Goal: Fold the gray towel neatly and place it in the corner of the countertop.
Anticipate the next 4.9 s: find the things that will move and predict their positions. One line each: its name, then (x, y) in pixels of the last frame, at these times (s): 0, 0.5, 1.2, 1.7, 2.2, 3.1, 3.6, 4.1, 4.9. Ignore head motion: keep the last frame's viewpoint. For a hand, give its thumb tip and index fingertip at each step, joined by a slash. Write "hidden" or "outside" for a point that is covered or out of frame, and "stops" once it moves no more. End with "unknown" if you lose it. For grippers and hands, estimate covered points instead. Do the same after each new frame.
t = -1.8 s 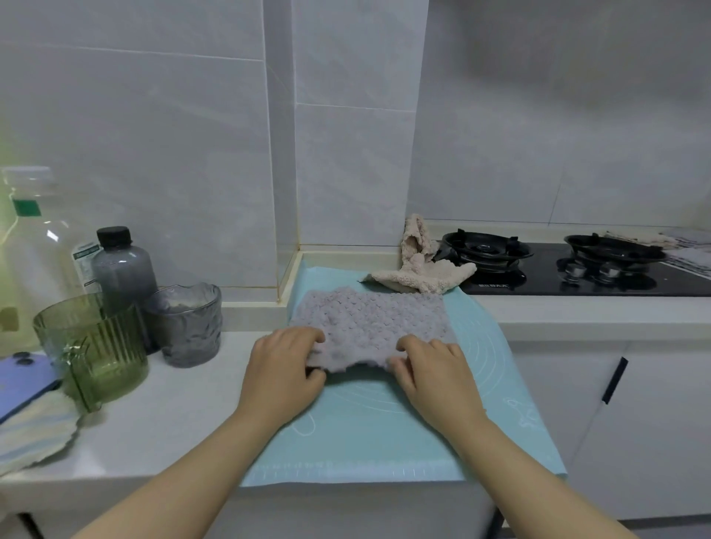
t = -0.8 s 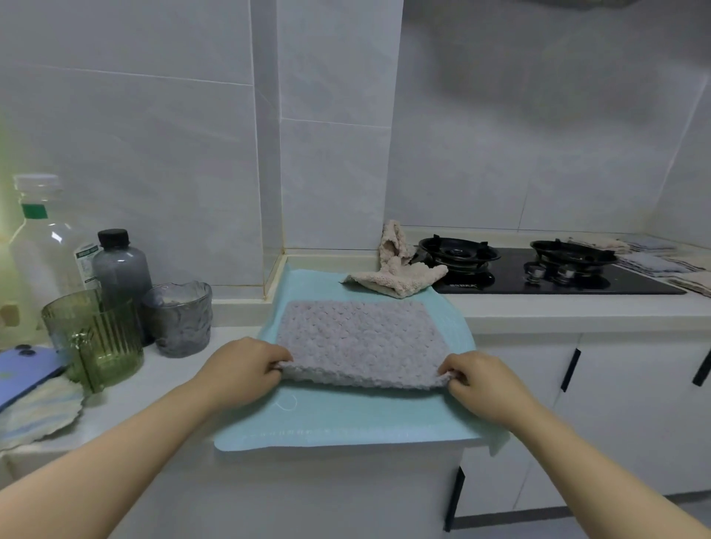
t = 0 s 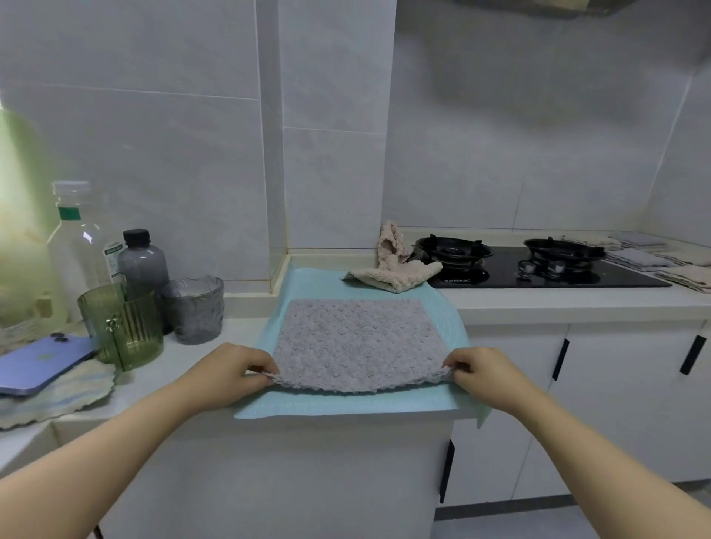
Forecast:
gray textured towel: (360, 346) (357, 359) (360, 335) (356, 344) (356, 341) (356, 337) (356, 336) (357, 336) (316, 330)
left hand: (274, 376)/(282, 375) (273, 352)/(273, 361) (292, 299)/(289, 304) (292, 305)/(296, 308) (283, 308)/(292, 309) (351, 337)/(347, 317) (369, 330)/(364, 312) (316, 313)/(325, 302) (296, 316)/(301, 297)
right hand: (457, 367)/(439, 366) (448, 359)/(449, 367) (421, 300)/(430, 304) (421, 312)/(418, 317) (419, 308)/(417, 313) (417, 332)/(437, 337) (421, 332)/(436, 336) (430, 325)/(429, 329) (333, 283)/(330, 287)

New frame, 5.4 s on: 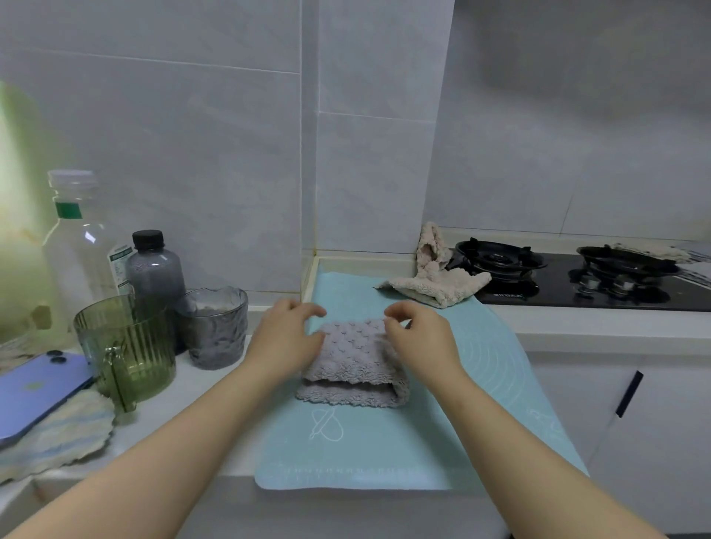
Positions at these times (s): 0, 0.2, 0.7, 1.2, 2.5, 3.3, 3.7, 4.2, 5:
gray textured towel: (354, 362) (359, 362) (356, 364) (359, 363) (357, 358) (430, 273) (554, 276) outside outside
left hand: (321, 325)/(326, 309) (347, 338)/(349, 312) (337, 357)/(343, 337) (339, 358)/(333, 333) (345, 360)/(303, 366) (397, 274)/(412, 251) (532, 272)/(529, 256) outside outside
right hand: (390, 315)/(380, 309) (371, 336)/(367, 333) (372, 357)/(368, 343) (387, 346)/(397, 353) (379, 356)/(400, 371) (457, 275)/(450, 270) (582, 290)/(578, 285) outside outside

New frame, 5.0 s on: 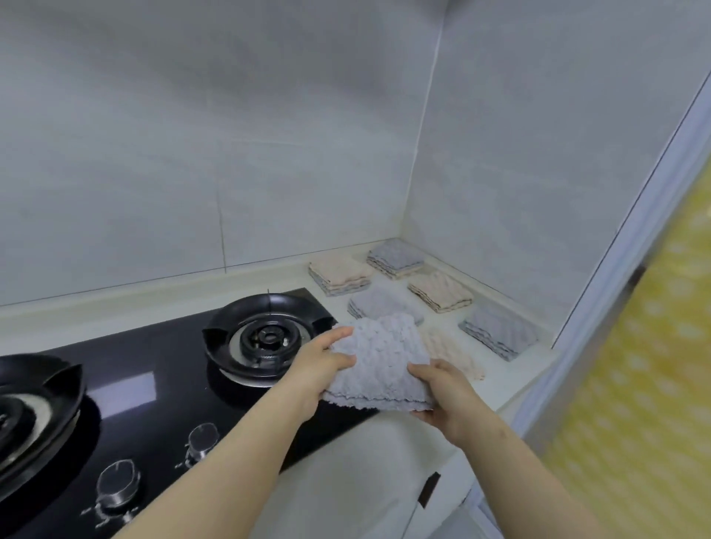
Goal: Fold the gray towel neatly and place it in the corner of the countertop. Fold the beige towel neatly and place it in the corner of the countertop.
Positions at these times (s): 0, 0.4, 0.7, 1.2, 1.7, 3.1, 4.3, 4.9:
gray textured towel: (377, 362) (402, 301) (428, 281) (446, 275) (440, 282) hidden hidden hidden
left hand: (355, 360)/(357, 330) (389, 290)/(386, 280) (413, 276)/(411, 270) (433, 278)/(426, 265) (432, 288)/(422, 277) outside unknown
right hand: (403, 366)/(409, 366) (420, 303)/(424, 305) (442, 285)/(441, 286) (462, 274)/(458, 275) (456, 273)/(451, 262) (303, 479)/(269, 484) outside outside

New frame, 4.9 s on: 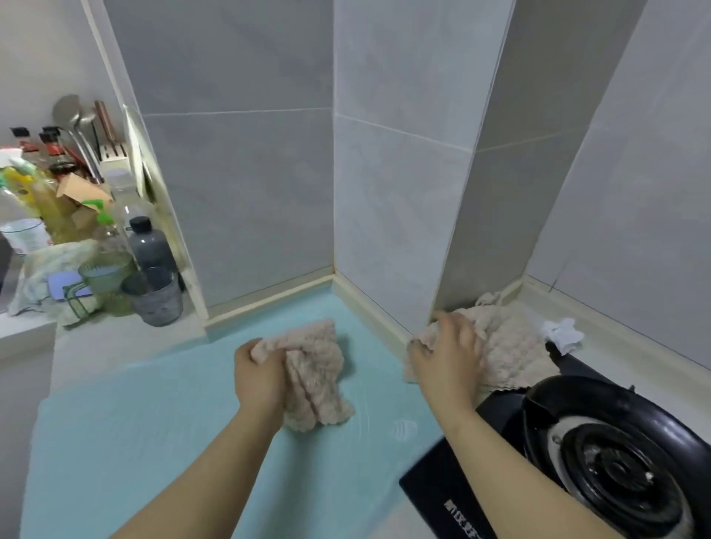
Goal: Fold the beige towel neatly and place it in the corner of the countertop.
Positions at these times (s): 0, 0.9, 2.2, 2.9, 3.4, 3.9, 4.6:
beige textured towel: (308, 374) (278, 345) (222, 378) (202, 376) (182, 379) (170, 408) (114, 401)
crumpled beige towel: (494, 345) (480, 338) (282, 337) stops
left hand: (279, 345)/(266, 333) (239, 308)/(227, 304) (187, 368)/(199, 367) (201, 373)/(226, 342) (205, 362)/(208, 359) (167, 368)/(179, 343) (128, 336)/(94, 332)
right hand: (415, 339)/(434, 310) (443, 359)/(447, 330) (214, 389)/(228, 376) (231, 446)/(238, 438) (216, 425)/(212, 416) (178, 440)/(191, 428) (162, 419)/(144, 419)

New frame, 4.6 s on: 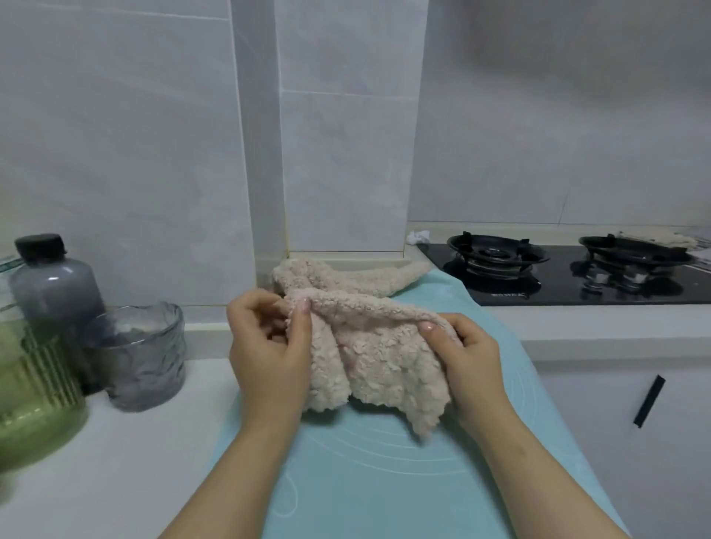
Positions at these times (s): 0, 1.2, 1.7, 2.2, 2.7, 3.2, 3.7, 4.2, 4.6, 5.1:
beige textured towel: (369, 353) (350, 436) (347, 459) (363, 417) (370, 406) (377, 433) (380, 426) (373, 400) (371, 410) (374, 416)
left hand: (305, 299)/(286, 301) (326, 438)/(282, 462) (282, 369)/(278, 343) (290, 293)/(293, 274) (335, 383)/(330, 359) outside/(317, 505) (291, 492)/(282, 506) (262, 457)/(276, 434) (254, 454)/(265, 444) (236, 474)/(244, 480)
right hand: (416, 325)/(416, 326) (399, 423)/(435, 450) (404, 365)/(393, 341) (432, 338)/(423, 320) (411, 384)/(409, 361) outside/(430, 482) (450, 513)/(437, 486) (467, 448)/(460, 437) (507, 453)/(495, 452) (521, 446)/(512, 456)

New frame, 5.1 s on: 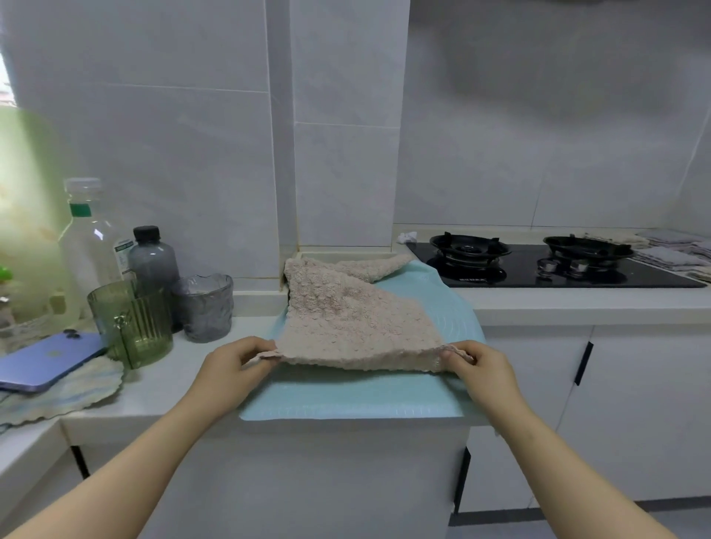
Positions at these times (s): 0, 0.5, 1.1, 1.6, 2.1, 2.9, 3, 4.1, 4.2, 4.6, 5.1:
beige textured towel: (355, 329) (365, 385) (366, 367) (360, 371) (361, 372) (366, 344) (369, 343) (319, 340) stops
left hand: (276, 359)/(282, 356) (251, 391)/(251, 389) (285, 320)/(280, 327) (285, 331)/(283, 339) (292, 327)/(285, 335) (300, 300)/(307, 287) (349, 311)/(352, 293) (280, 285)/(301, 301) (303, 310)/(290, 294) (295, 327)/(297, 305) (293, 310)/(296, 290)
right hand: (443, 348)/(437, 353) (466, 381)/(466, 389) (439, 324)/(449, 337) (428, 330)/(429, 338) (427, 334)/(433, 329) (429, 312)/(438, 298) (425, 322)/(439, 304) (320, 263)/(325, 261) (331, 277)/(334, 277) (346, 303)/(346, 298) (340, 306)/(338, 299)

